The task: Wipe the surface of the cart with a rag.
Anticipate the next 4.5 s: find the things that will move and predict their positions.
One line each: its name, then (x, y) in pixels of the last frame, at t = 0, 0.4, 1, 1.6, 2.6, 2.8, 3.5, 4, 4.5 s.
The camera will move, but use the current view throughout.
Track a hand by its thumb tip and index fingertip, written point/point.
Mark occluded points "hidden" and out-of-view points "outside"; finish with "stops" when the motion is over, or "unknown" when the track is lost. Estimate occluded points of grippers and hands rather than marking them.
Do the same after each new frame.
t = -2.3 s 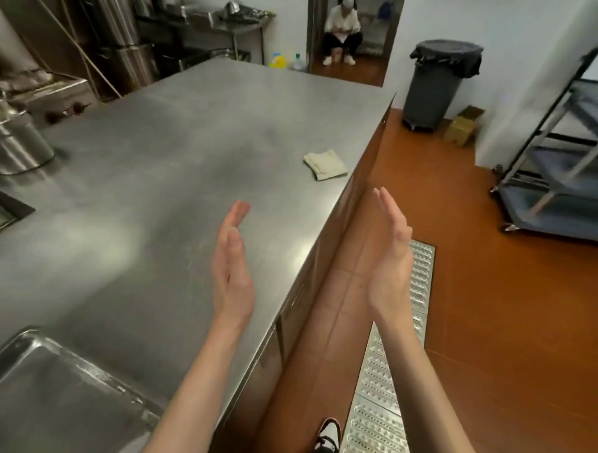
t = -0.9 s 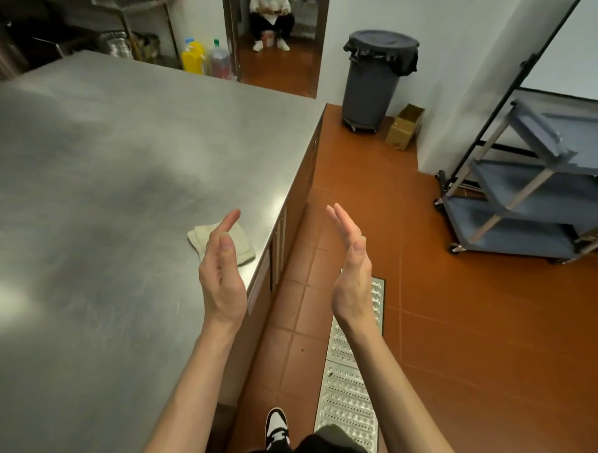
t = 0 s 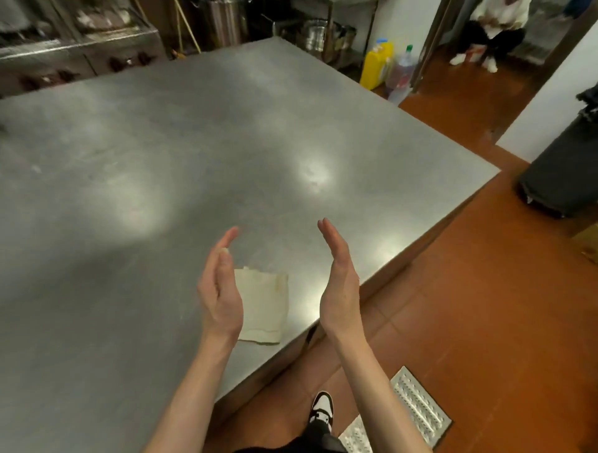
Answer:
folded off-white rag: (259, 305) (259, 305) (259, 304) (250, 297) (127, 386) outside outside hidden hidden
left hand: (221, 252)/(233, 231) (230, 266)/(224, 255) (240, 312)/(216, 308) (225, 302)/(220, 300) (87, 431)/(51, 437) outside unknown
right hand: (342, 249)/(324, 222) (302, 231)/(290, 220) (271, 286)/(287, 270) (265, 268)/(261, 269) (105, 338)/(92, 351) outside unknown

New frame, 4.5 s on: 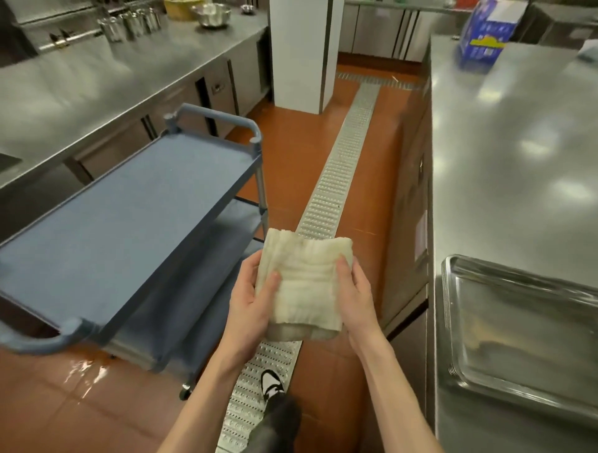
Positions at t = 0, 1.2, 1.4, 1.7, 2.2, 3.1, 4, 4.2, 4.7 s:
folded off-white rag: (305, 284) (203, 177) (195, 170) (205, 161) (217, 137) (231, 157) (225, 167) (235, 157) (233, 156)
left hand: (276, 271)/(271, 251) (183, 174)/(176, 166) (178, 170)/(170, 163) (187, 168)/(182, 163) (205, 182)/(205, 177) (208, 184)/(186, 188) (208, 184)/(186, 187) (208, 185)/(186, 186) (186, 209)/(168, 212)
right hand: (336, 255)/(327, 247) (217, 155)/(211, 162) (203, 151)/(201, 157) (206, 143)/(205, 147) (216, 142)/(216, 140) (217, 161)/(217, 154) (212, 170)/(211, 164) (222, 159)/(223, 152) (220, 157)/(221, 153)

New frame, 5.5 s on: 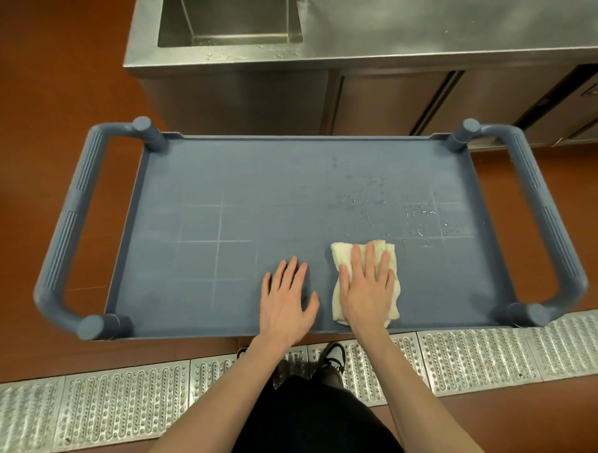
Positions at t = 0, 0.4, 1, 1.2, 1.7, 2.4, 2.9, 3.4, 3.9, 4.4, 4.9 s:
folded off-white rag: (365, 281) (326, 284) (365, 290) (354, 290) (263, 290) (313, 291) (239, 290) (152, 284) (157, 294) (240, 287) (277, 282)
left hand: (313, 292)/(303, 264) (289, 298)/(287, 267) (237, 301)/(237, 269) (235, 304)/(233, 270) (228, 302)/(227, 269) (175, 296)/(170, 266) (171, 296)/(163, 262) (151, 289)/(143, 258) (145, 292)/(146, 262) (157, 287)/(150, 260) (217, 278)/(217, 252)
right hand: (347, 267)/(359, 251) (306, 271)/(320, 252) (345, 276)/(359, 260) (335, 276)/(350, 261) (240, 281)/(255, 260) (294, 278)/(310, 261) (217, 282)/(232, 260) (147, 294)/(129, 264) (143, 315)/(134, 291) (219, 286)/(220, 264) (258, 274)/(266, 254)

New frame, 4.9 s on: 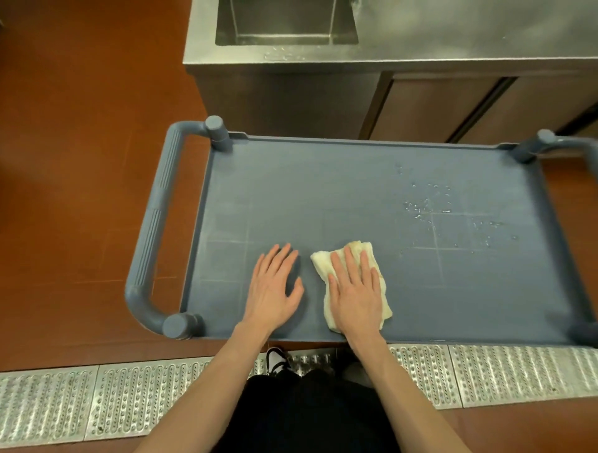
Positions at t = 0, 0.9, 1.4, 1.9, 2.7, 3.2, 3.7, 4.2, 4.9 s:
folded off-white rag: (353, 285) (439, 280) (496, 282) (554, 283) (483, 269) (426, 267) (370, 266) (311, 258) (272, 255)
left hand: (297, 278)/(294, 252) (389, 272)/(387, 248) (393, 268)/(393, 249) (398, 263)/(395, 246) (405, 269)/(402, 246) (373, 267)/(371, 240) (286, 267)/(286, 246) (274, 271)/(274, 252) (226, 269)/(220, 240)
right hand: (335, 276)/(339, 256) (423, 269)/(426, 251) (483, 269)/(486, 254) (546, 266)/(548, 257) (467, 254)/(470, 239) (411, 252)/(417, 237) (355, 251)/(363, 235) (294, 248)/(301, 231) (252, 248)/(258, 228)

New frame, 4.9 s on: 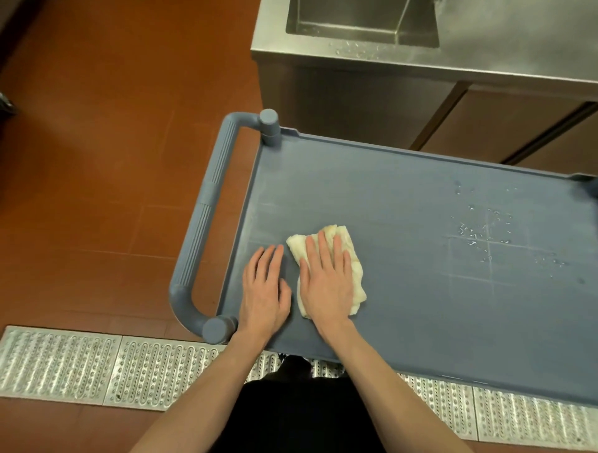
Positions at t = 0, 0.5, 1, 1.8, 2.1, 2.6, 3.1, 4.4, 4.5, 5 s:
folded off-white rag: (328, 271) (279, 255) (296, 271) (328, 265) (366, 273) (429, 290) (480, 303) outside outside outside
left hand: (280, 280)/(277, 248) (265, 271)/(257, 246) (269, 274)/(255, 254) (279, 281)/(260, 257) (318, 275)/(307, 256) (385, 280)/(374, 262) (428, 292)/(421, 269) (430, 289)/(424, 266) stops
right hand: (309, 261)/(314, 240) (257, 263)/(252, 237) (274, 274)/(266, 250) (311, 256)/(312, 237) (351, 262)/(354, 243) (414, 278)/(416, 257) (466, 289)/(467, 269) outside outside (594, 293)/outside

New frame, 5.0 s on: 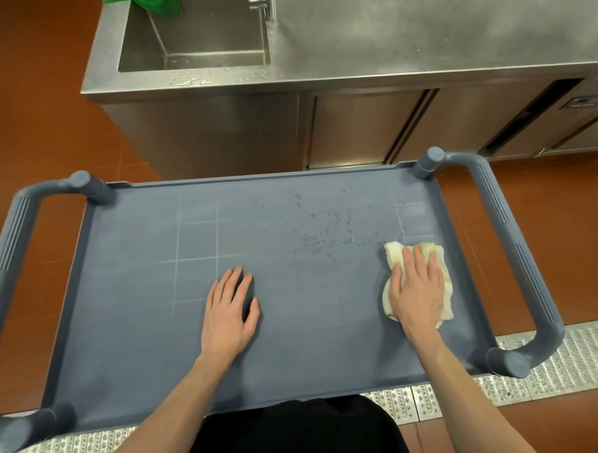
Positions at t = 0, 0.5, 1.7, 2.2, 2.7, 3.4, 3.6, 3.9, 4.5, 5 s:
folded off-white rag: (418, 282) (359, 279) (416, 269) (381, 277) (293, 284) (249, 291) (211, 290) (190, 289) (171, 287) (118, 292)
left hand: (252, 299)/(247, 277) (251, 300)/(246, 276) (247, 297)/(246, 275) (250, 299)/(245, 277) (243, 302)/(245, 281) (144, 309)/(146, 288) (140, 307)/(139, 285) (134, 305)/(137, 284) (97, 303)/(84, 277) (83, 302)/(79, 277)
right hand: (402, 270)/(411, 254) (342, 270)/(348, 250) (402, 256)/(410, 244) (365, 265)/(372, 250) (276, 277)/(283, 257) (233, 279)/(245, 261) (194, 283)/(204, 263) (173, 283)/(180, 262) (150, 283)/(161, 261) (90, 306)/(80, 286)

